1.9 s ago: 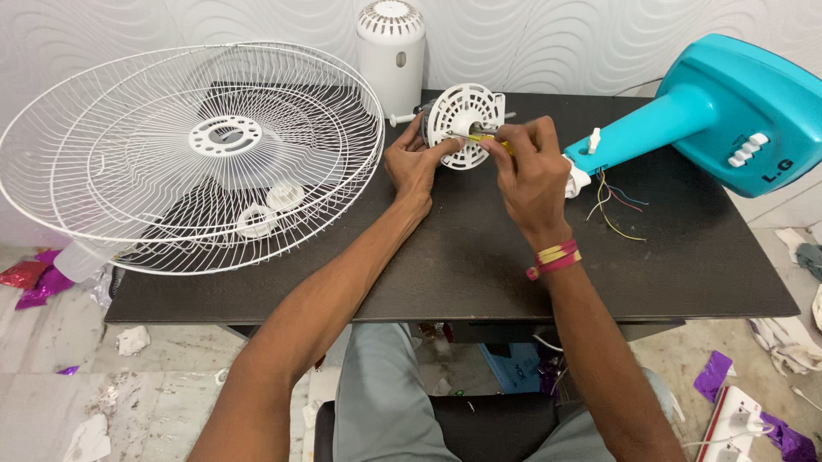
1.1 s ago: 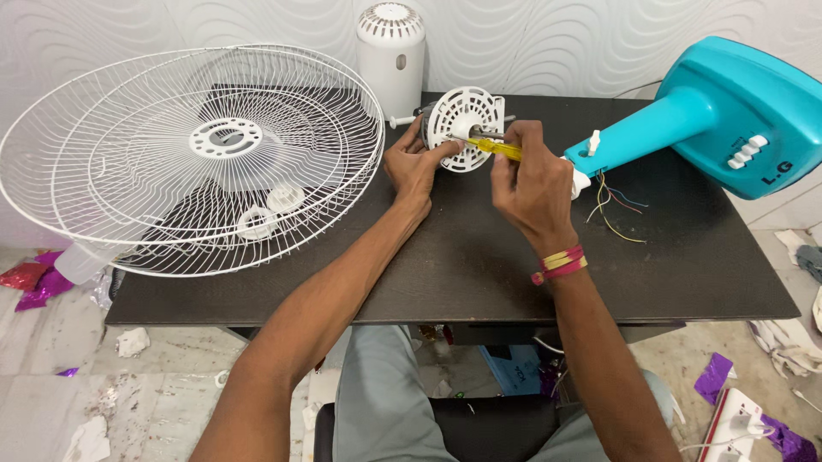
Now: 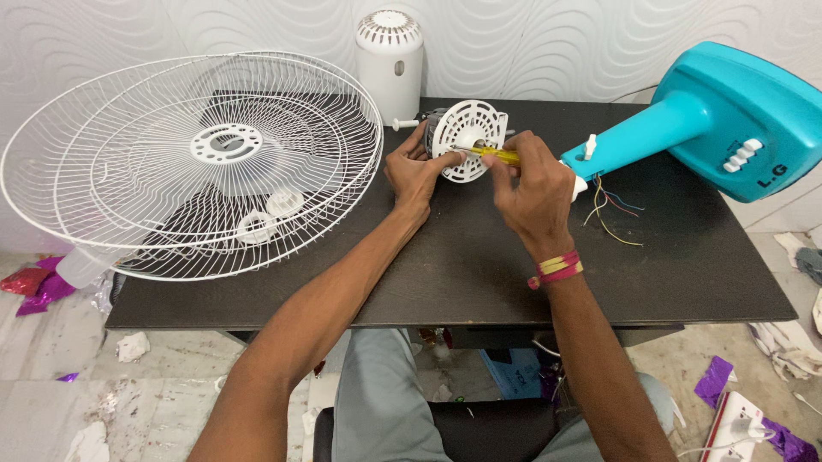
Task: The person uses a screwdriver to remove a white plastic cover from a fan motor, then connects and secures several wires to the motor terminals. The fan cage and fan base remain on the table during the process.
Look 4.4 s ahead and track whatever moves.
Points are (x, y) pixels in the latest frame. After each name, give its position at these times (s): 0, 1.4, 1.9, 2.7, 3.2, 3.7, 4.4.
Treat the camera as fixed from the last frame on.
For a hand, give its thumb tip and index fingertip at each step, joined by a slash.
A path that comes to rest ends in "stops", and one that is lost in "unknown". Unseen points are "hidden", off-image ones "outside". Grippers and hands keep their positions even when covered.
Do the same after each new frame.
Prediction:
fan motor with white slotted cover: (466, 139) (468, 149) (471, 149) (469, 152) (471, 155) (475, 156) (463, 135)
yellow screwdriver: (492, 153) (485, 187) (481, 185) (495, 189) (475, 190) (489, 197) (499, 220)
left hand: (459, 158)/(427, 124) (464, 167)/(435, 122) (463, 167)/(437, 123) (465, 169)/(437, 123) (464, 172)/(441, 126) (465, 174)/(447, 127) (448, 153)/(441, 136)
right hand: (485, 151)/(506, 153) (485, 192)/(495, 217) (490, 185)/(487, 214) (489, 190)/(495, 196) (480, 192)/(475, 225) (494, 187)/(495, 215) (499, 188)/(524, 176)

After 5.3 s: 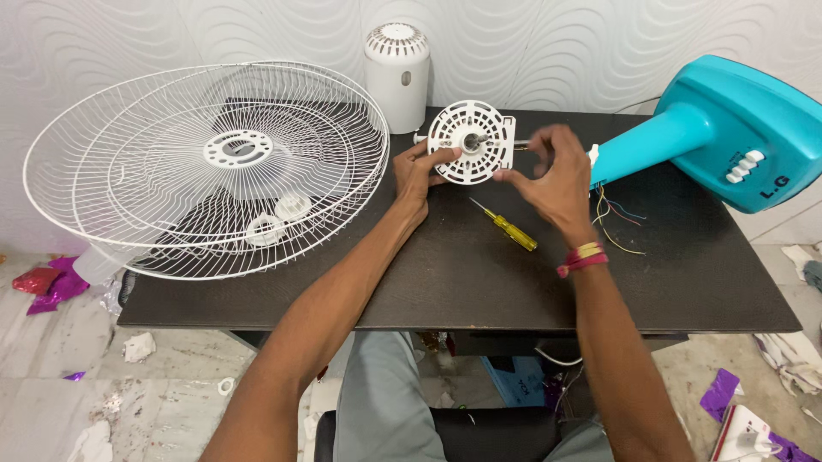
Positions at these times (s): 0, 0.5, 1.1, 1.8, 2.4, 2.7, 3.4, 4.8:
fan motor with white slotted cover: (470, 142) (471, 146) (470, 147) (466, 145) (469, 146) (471, 145) (478, 147) (489, 151)
left hand: (455, 156)/(451, 143) (454, 158)/(454, 146) (454, 160)/(453, 145) (450, 156)/(450, 144) (453, 157)/(437, 138) (454, 158)/(437, 138) (462, 158)/(442, 145) (419, 218)/(425, 212)
right hand: (496, 176)/(536, 150) (493, 187)/(513, 114) (491, 191)/(511, 118) (529, 160)/(535, 129) (528, 144)/(507, 145) (488, 176)/(483, 161) (488, 164)/(476, 161) (504, 163)/(491, 163)

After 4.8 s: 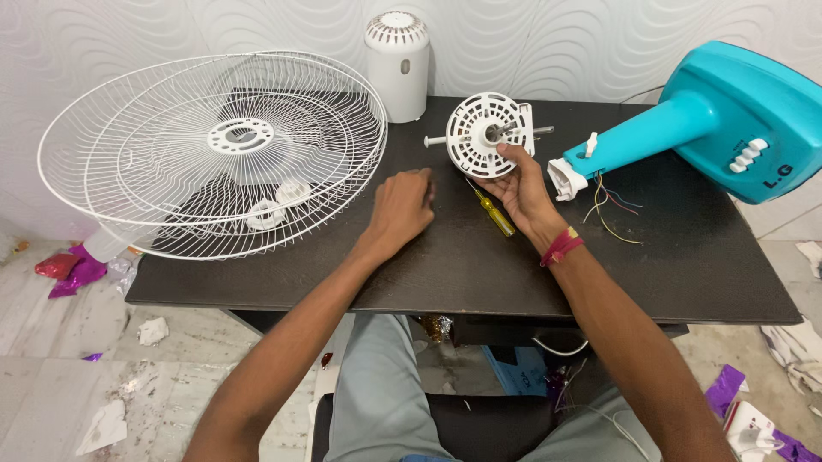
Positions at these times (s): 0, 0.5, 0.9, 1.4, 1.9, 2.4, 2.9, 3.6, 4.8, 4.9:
left hand: (418, 203)/(424, 197) (466, 178)/(470, 183) (480, 179)/(483, 173) (506, 147)/(511, 145) (497, 146)/(502, 137) (499, 147)/(498, 144) (497, 146)/(499, 136) (493, 150)/(500, 132) (473, 131)/(475, 132) (472, 131)/(478, 131)

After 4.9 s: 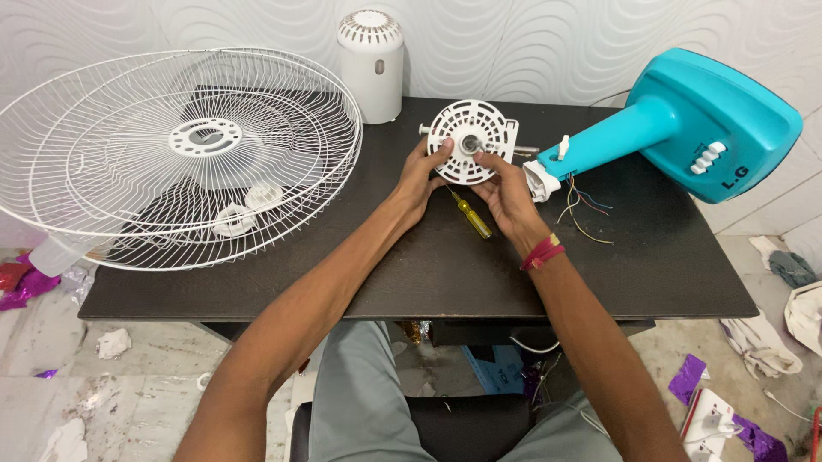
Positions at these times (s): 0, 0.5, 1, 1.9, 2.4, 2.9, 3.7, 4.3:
left hand: (450, 138)/(455, 137) (448, 140)/(442, 127) (440, 134)/(443, 137) (437, 136)/(443, 135) (446, 142)/(447, 136) stops
right hand: (480, 154)/(473, 152) (476, 149)/(506, 145) (480, 145)/(499, 144) (508, 138)/(509, 133) (476, 152)/(481, 146) stops

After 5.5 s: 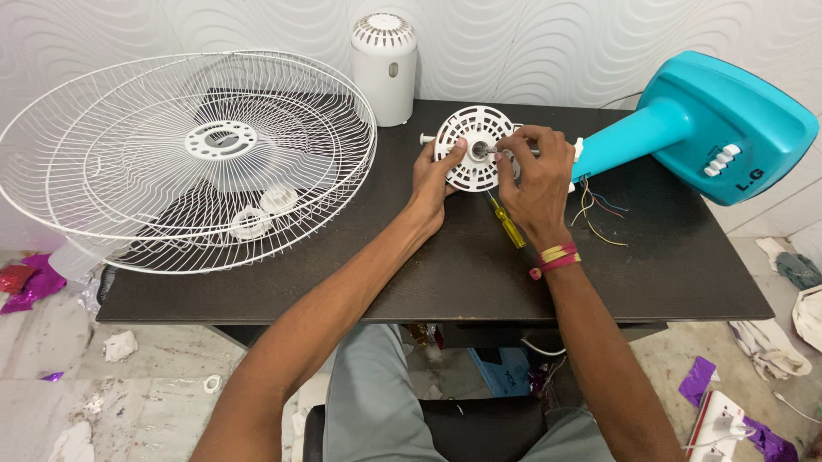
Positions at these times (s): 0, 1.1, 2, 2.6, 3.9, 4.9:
yellow screwdriver: (506, 222) (506, 222) (541, 222) (606, 139) (521, 150) (524, 146)
right hand: (498, 157)/(501, 150) (496, 155)/(504, 149) (561, 212)/(560, 215) (623, 149)/(631, 132) (509, 147)/(526, 122) (518, 145)/(536, 133)

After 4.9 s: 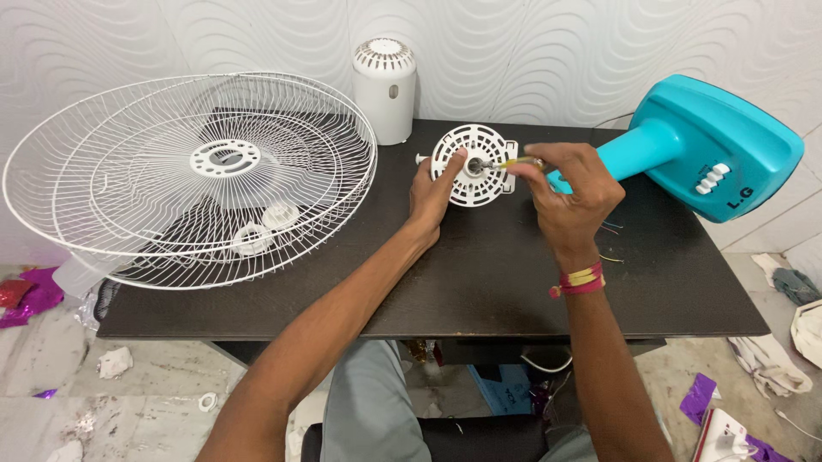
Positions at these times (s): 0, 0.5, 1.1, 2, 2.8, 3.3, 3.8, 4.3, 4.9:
yellow screwdriver: (519, 163) (515, 170) (523, 176) (515, 199) (510, 204) (501, 208) (506, 199) (501, 203) (497, 206)
left hand: (461, 156)/(452, 162) (461, 156)/(454, 162) (463, 157)/(455, 164) (462, 159)/(447, 155) (475, 174)/(443, 155) (475, 176)/(444, 148) (477, 184)/(444, 150) (472, 191)/(445, 149) (462, 193)/(444, 149)
right hand: (513, 162)/(530, 150) (517, 169)/(524, 140) (527, 172)/(541, 155) (514, 201)/(528, 203) (506, 208)/(523, 208) (501, 201)/(498, 213) (508, 208)/(516, 200) (505, 197)/(504, 213) (509, 203)/(510, 218)

